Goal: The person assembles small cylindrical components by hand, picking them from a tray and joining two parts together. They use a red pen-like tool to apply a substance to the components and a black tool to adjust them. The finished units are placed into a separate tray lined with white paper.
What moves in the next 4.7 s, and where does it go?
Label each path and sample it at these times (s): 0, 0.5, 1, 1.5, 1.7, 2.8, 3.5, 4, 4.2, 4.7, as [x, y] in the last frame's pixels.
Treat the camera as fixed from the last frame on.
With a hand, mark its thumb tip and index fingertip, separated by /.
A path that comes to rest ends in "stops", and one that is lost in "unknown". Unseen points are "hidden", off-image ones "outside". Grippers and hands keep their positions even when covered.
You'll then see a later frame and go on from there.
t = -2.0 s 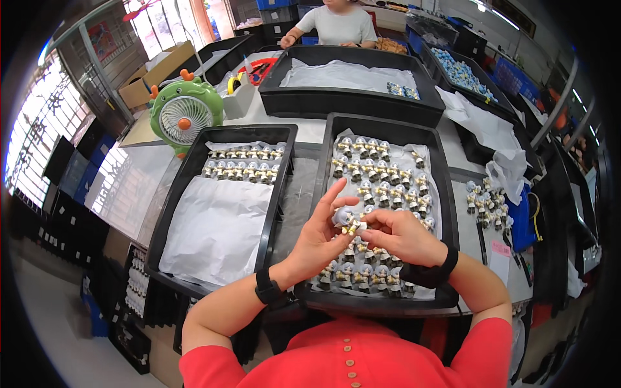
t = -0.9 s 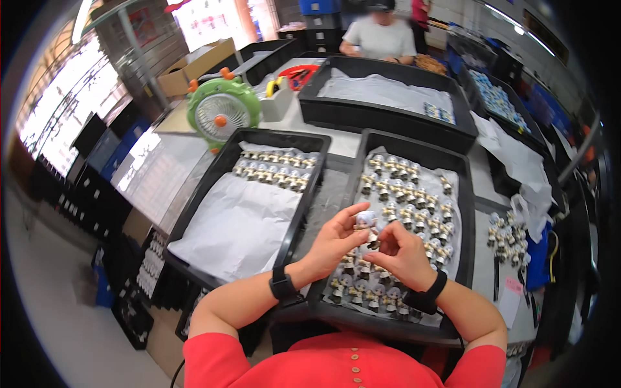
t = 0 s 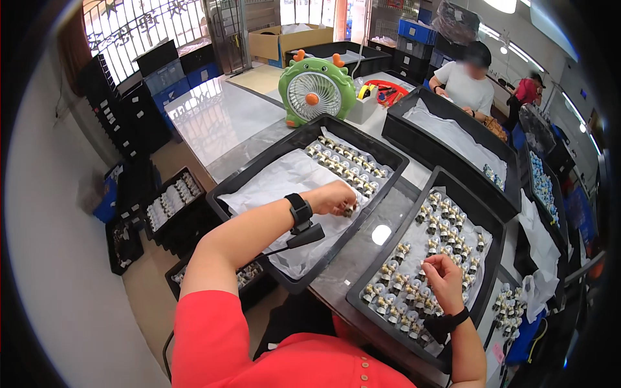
small white and gold figurine: [350, 207] [310, 157] hidden hidden hidden [281, 173] stops
small white and gold figurine: [399, 282] [399, 282] [399, 282] [399, 282] [399, 282] [399, 282] [407, 280] [432, 258] [432, 256] [434, 251]
left hand: [353, 202]/[354, 203] [315, 158]/[315, 150] [286, 170]/[284, 165] [281, 171]/[284, 167] [281, 170]/[283, 167] [265, 254]/[279, 237] [426, 251]/[438, 233] [420, 264]/[429, 243] [422, 265]/[430, 240] [423, 263]/[428, 235]
right hand: [426, 265]/[427, 264] [425, 264]/[426, 264] [424, 267]/[424, 267] [423, 268]/[424, 267] [423, 268]/[424, 268] [406, 281]/[411, 265] [401, 289]/[409, 270] [424, 269]/[433, 250] [428, 264]/[432, 245] [415, 274]/[438, 236]

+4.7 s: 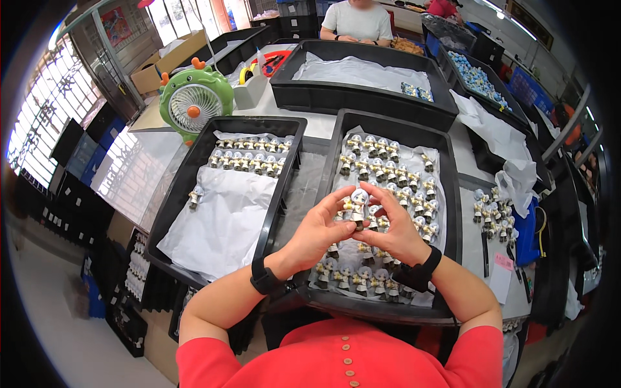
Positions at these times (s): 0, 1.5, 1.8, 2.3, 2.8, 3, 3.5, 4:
small white and gold figurine: [358, 207] [359, 209] [362, 204] [362, 209] [363, 218] [364, 217] [361, 219] [358, 218]
left hand: [357, 222]/[355, 188] [343, 201]/[347, 196] [343, 205]/[348, 204] [347, 206]/[356, 200] [351, 211]/[368, 204] [352, 213]/[370, 204] [347, 208]/[368, 210] [341, 202]/[366, 210]
right hand: [356, 236]/[363, 186] [359, 234]/[367, 183] [362, 226]/[371, 182] [359, 233]/[371, 186] [350, 241]/[370, 205] [351, 238]/[370, 208] [351, 238]/[366, 215] [353, 234]/[362, 215]

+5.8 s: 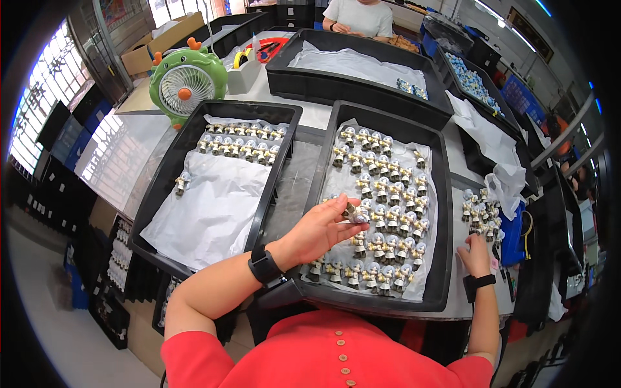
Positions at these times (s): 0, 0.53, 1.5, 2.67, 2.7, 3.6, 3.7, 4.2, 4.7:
black pen-like tool: hidden [473, 249] [508, 214] [401, 214] [402, 210] [402, 204] stops
right hand: [462, 245]/[468, 243] [472, 255]/[480, 250] [510, 218]/[506, 201] [373, 208]/[375, 198] stops

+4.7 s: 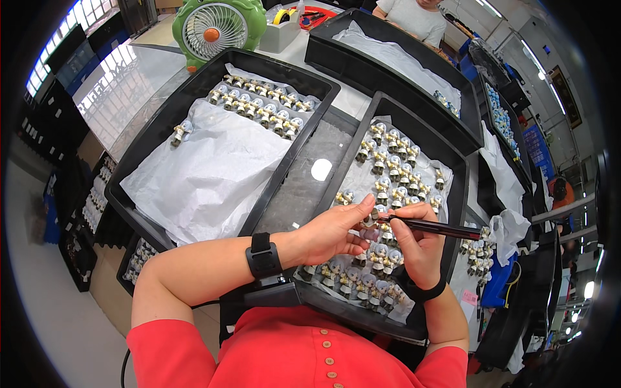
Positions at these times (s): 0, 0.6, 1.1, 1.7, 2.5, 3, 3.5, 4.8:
small white and gold figurine: [369, 226] [369, 226] [370, 225] [375, 223] [381, 209] [380, 207] [385, 206] [385, 205]
black pen-like tool: [433, 227] [434, 226] [441, 226] [474, 250] [462, 274] stops
left hand: [369, 195]/[381, 219] [370, 194]/[380, 221] [369, 194]/[381, 222] [368, 194]/[384, 219] [375, 222]/[378, 176] [373, 214]/[376, 184] [370, 205]/[378, 184] [372, 202]/[381, 186]
right hand: [394, 224]/[398, 215] [395, 222]/[400, 214] [406, 216]/[410, 209] [465, 261]/[467, 257] [382, 238]/[410, 178] [370, 223]/[386, 188] [362, 233]/[390, 185] [373, 227]/[389, 184]

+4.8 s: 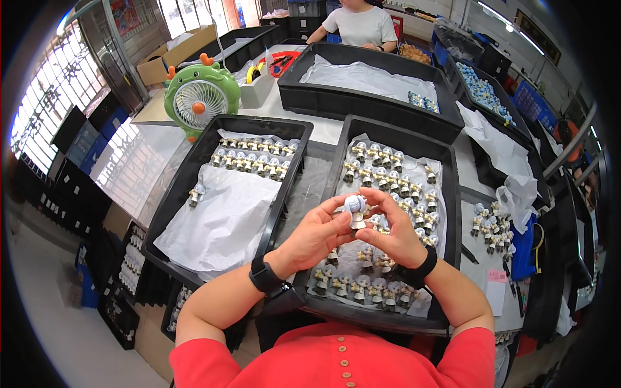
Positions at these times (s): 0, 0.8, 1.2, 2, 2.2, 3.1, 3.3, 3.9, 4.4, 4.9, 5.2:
small white and gold figurine: [356, 211] [356, 218] [271, 146] [260, 193] [270, 208] [268, 222] [268, 222] [265, 218] stops
left hand: [348, 213]/[359, 197] [361, 232]/[361, 202] [298, 151]/[289, 130] [280, 197]/[264, 187] [287, 208]/[270, 201] [281, 218]/[271, 212] [278, 218]/[268, 211] [246, 282]/[262, 276] [235, 261]/[252, 255] [337, 215]/[351, 198] [370, 232]/[378, 220]
right hand: [358, 233]/[363, 194] [370, 217]/[369, 207] [376, 214]/[375, 205] unknown

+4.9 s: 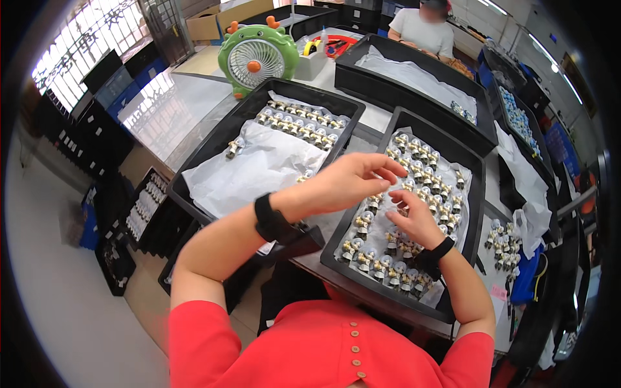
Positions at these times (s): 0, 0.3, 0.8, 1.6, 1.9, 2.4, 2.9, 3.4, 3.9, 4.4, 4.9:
left hand: [389, 188]/[402, 176] [411, 211]/[419, 203] [404, 211]/[411, 205] [397, 200]/[395, 171] [393, 193]/[395, 171] [392, 191]/[395, 173] [391, 189]/[396, 174] [388, 188]/[397, 180] [400, 203]/[408, 185] [391, 183]/[408, 187] [390, 180]/[408, 187]
right hand: [391, 212]/[393, 197] [385, 217]/[388, 199] [382, 218]/[380, 199] [395, 215]/[407, 171] [393, 218]/[409, 174] [393, 218]/[408, 175] [393, 219]/[408, 174] [404, 214]/[404, 180] [387, 220]/[406, 176] [386, 223]/[405, 177] [385, 225]/[405, 178]

